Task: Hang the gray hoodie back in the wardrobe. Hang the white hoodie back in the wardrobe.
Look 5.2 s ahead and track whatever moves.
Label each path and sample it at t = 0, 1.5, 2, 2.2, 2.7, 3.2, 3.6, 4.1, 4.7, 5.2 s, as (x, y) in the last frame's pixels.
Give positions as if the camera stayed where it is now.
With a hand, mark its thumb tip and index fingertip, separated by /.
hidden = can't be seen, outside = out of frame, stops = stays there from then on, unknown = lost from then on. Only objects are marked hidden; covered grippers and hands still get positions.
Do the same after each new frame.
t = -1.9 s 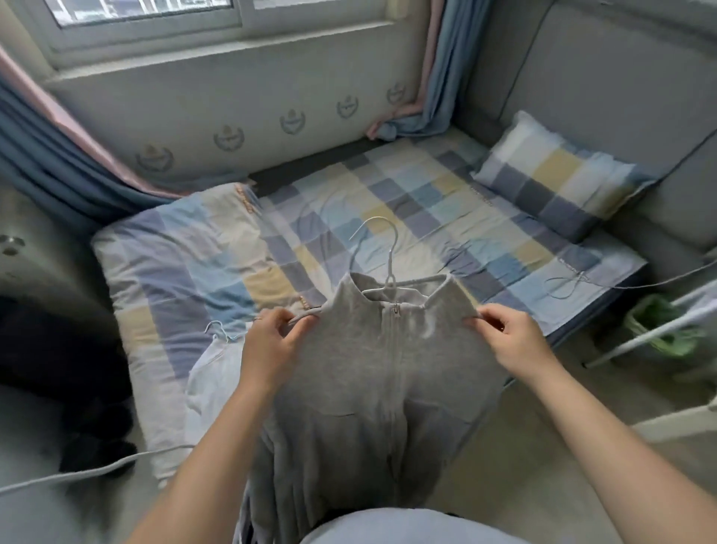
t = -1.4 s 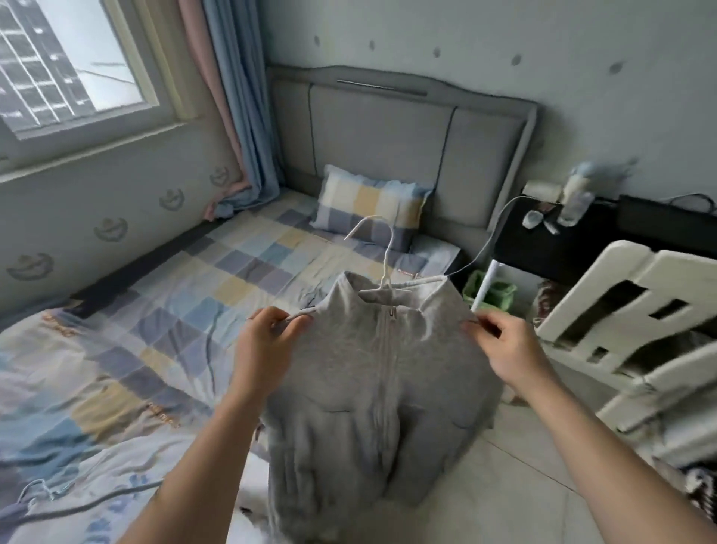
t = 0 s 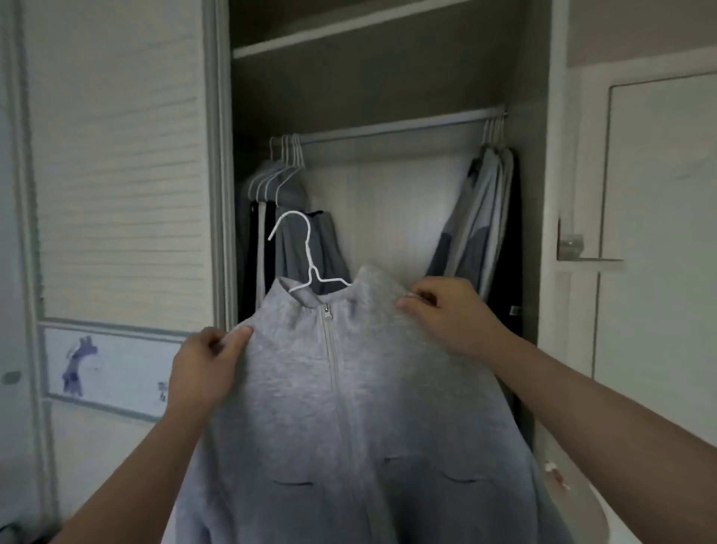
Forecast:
gray zip hoodie on hanger: (353, 426) (424, 211) (397, 214) (394, 220) (396, 227) (428, 230) (468, 230) (492, 235) (453, 255) (453, 255)
left hand: (246, 326)/(234, 356) (374, 169)/(375, 180) (372, 156)/(377, 151) (374, 160)/(374, 156) (377, 170)/(381, 159) (410, 171)/(409, 159) (458, 166)/(465, 159) (489, 164)/(487, 158) (464, 184)/(465, 164) (571, 352)/(595, 278)
right hand: (398, 296)/(425, 317) (405, 135)/(417, 151) (385, 147)/(400, 156) (382, 155)/(395, 165) (374, 184)/(381, 158) (408, 194)/(410, 154) (455, 194)/(458, 151) (472, 195)/(476, 150) (484, 216)/(504, 189) (634, 410)/(672, 335)

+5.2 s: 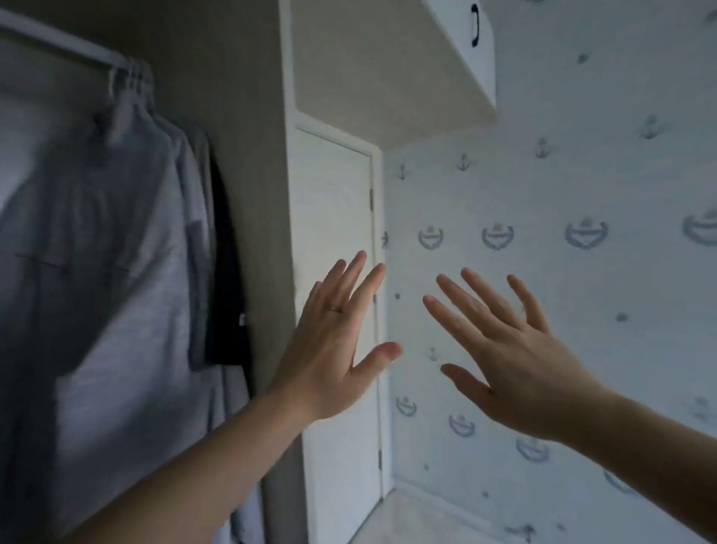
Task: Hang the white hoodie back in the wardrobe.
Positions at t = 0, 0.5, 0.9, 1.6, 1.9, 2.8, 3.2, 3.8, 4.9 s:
left hand: (400, 335)/(383, 265) outside/(700, 529) outside outside outside outside outside outside outside
right hand: (441, 363)/(431, 300) outside outside outside unknown

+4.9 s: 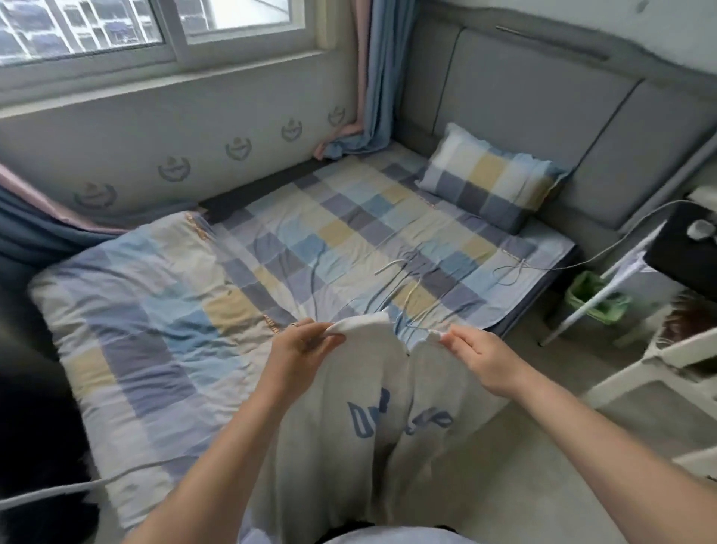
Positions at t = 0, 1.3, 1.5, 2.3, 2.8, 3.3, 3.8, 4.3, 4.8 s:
white hoodie with blue letters on hanger: (375, 426) outside outside hidden hidden hidden hidden hidden hidden
left hand: (338, 338)/(343, 336) outside outside unknown
right hand: (440, 332)/(452, 354) outside outside unknown

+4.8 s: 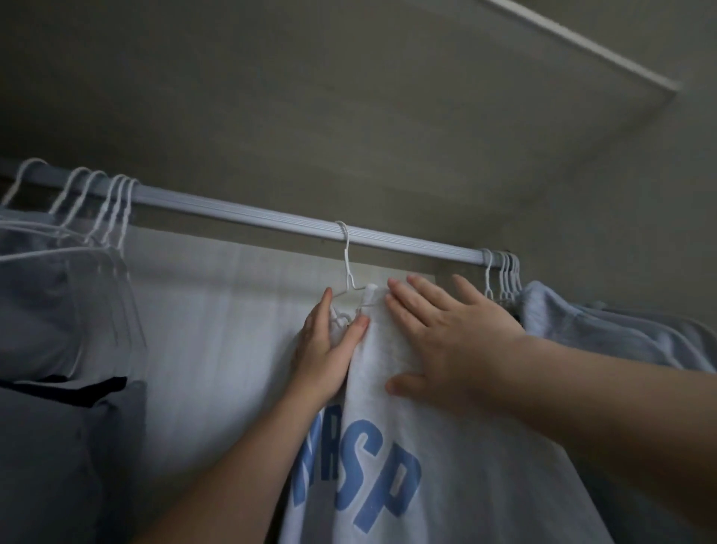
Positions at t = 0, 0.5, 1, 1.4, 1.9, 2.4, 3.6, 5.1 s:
white hoodie with blue letters on hanger: (409, 454) (531, 470) (575, 473) (552, 482) (491, 494) stops
bunch of trousers on hangers: (62, 460) (62, 460) (62, 460) (62, 460) (62, 460) (62, 460) (183, 492) (150, 518)
blue-gray garment on hanger: (34, 297) (34, 297) (34, 297) (34, 297) (34, 297) (21, 332) outside outside
left hand: (364, 313)/(332, 285) (463, 315)/(430, 304) (518, 320)/(481, 312) (509, 328)/(467, 316) (357, 313)/(331, 288) (18, 261)/(26, 228) (161, 187)/(128, 208) (145, 197)/(117, 225)
right hand: (382, 376)/(384, 285) (498, 381)/(489, 295) (537, 384)/(532, 304) (533, 382)/(531, 308) (376, 290)/(380, 229) (228, 290)/(237, 242) (201, 250)/(210, 263) (227, 223)/(227, 239)

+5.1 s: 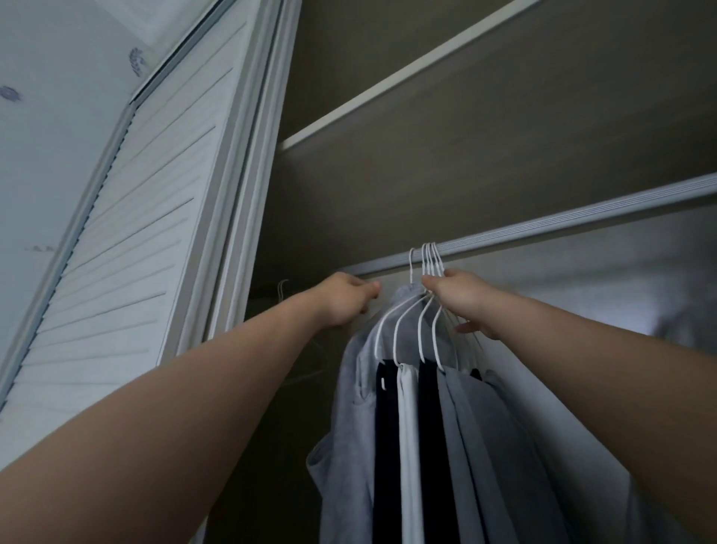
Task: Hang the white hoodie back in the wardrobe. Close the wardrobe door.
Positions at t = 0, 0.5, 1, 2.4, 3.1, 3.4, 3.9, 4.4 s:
bunch of trousers on hangers: (443, 449) (430, 458) (430, 458) (430, 458) hidden hidden hidden hidden
white slatted sliding wardrobe door: (140, 247) (140, 247) (140, 247) (166, 372) (278, 399) (353, 419) (497, 419) (530, 417)
left hand: (381, 282)/(378, 296) (238, 223)/(242, 194) (22, 384)/(50, 347) (102, 509)/(105, 422) outside/(254, 455) outside/(411, 497) unknown
right hand: (425, 274)/(433, 280) (303, 231)/(317, 182) outside outside/(163, 438) outside/(404, 453) unknown

